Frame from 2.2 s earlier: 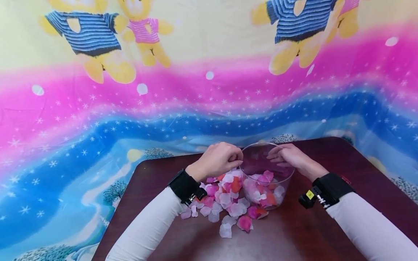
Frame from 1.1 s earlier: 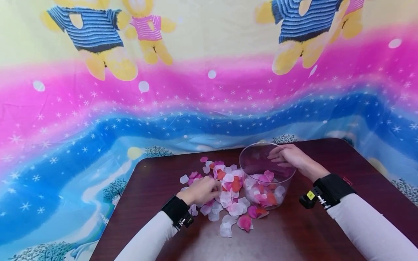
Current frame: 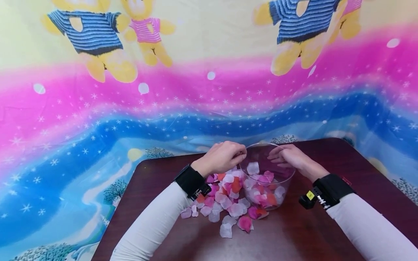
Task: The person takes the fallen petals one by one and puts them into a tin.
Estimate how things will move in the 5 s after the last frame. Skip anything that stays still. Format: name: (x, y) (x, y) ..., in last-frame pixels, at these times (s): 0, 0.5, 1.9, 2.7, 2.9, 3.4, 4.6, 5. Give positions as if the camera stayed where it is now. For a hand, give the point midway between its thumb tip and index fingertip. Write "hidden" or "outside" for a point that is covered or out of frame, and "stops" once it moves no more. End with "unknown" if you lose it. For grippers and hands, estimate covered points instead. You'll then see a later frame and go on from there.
magenta petal: hidden hidden (213, 167) (250, 159) hidden hidden hidden hidden
magenta petal: (212, 189) (212, 189) (212, 189) (212, 189) (212, 189) (212, 189) (211, 176) (225, 154)
left hand: (246, 158) (228, 164) (210, 166) (246, 159) (242, 157) (215, 170) (208, 179) (222, 159)

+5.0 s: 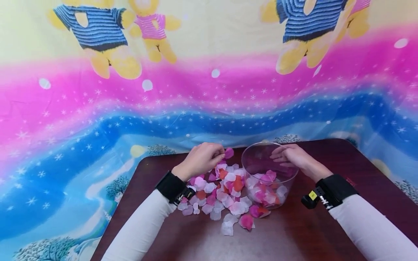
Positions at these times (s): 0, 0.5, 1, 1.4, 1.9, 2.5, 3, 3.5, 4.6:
white petal: (210, 187) (210, 187) (210, 187) (210, 187) (210, 189) (216, 174) (248, 161) hidden hidden
left hand: (225, 158) (246, 161) (216, 169) (207, 184) (209, 188) (214, 171) (244, 160) (227, 161) (213, 187)

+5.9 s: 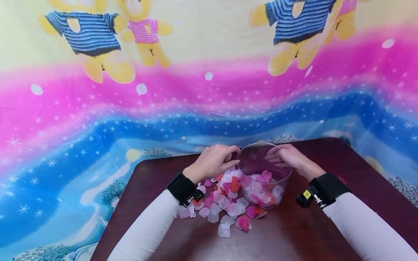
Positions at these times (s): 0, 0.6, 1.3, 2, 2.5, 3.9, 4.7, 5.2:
white petal: hidden (225, 179) (225, 179) (225, 179) (225, 179) (226, 178) (250, 158) (261, 194)
left hand: (240, 159) (218, 181) (220, 184) (228, 153) (242, 160) (221, 179) (243, 159) (230, 163)

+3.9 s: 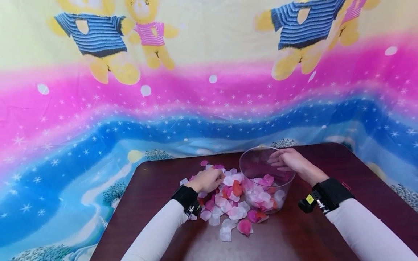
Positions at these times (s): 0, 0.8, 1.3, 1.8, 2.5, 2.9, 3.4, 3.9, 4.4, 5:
white petal: (228, 181) (253, 161) (264, 198) stops
pink-red petal: hidden (227, 191) (227, 191) (227, 191) (224, 179) (227, 160) (254, 162) hidden hidden hidden
left hand: (223, 181) (246, 162) (232, 166) (231, 185) (223, 177) (224, 161) (249, 162) (232, 161) (222, 175) (217, 174)

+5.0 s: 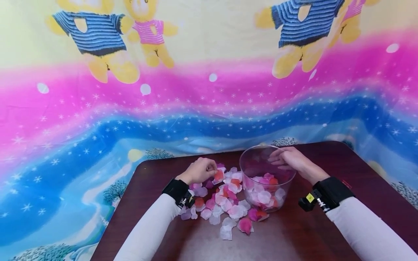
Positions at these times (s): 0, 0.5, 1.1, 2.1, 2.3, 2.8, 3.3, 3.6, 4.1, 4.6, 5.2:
orange and white petal: (218, 175) (234, 158) hidden hidden hidden hidden hidden hidden hidden hidden hidden
magenta petal: hidden hidden hidden hidden hidden hidden (237, 158) (251, 165) (251, 177) stops
left hand: (217, 173) (233, 157) (248, 160) (226, 188) (227, 190) (222, 179) (237, 161) (249, 164) (229, 168) (226, 185) (223, 179)

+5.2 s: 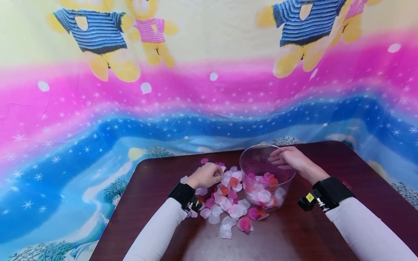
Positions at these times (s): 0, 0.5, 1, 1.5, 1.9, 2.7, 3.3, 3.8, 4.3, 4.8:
white petal: (225, 181) (238, 160) (254, 168) hidden hidden hidden hidden hidden hidden hidden
orange and white petal: (224, 190) (224, 190) (224, 190) (224, 190) (224, 190) (226, 178) (252, 158) hidden hidden hidden
left hand: (223, 178) (236, 160) (250, 167) (233, 168) (221, 186) (222, 176) (249, 156) (243, 159) (219, 176) (218, 188)

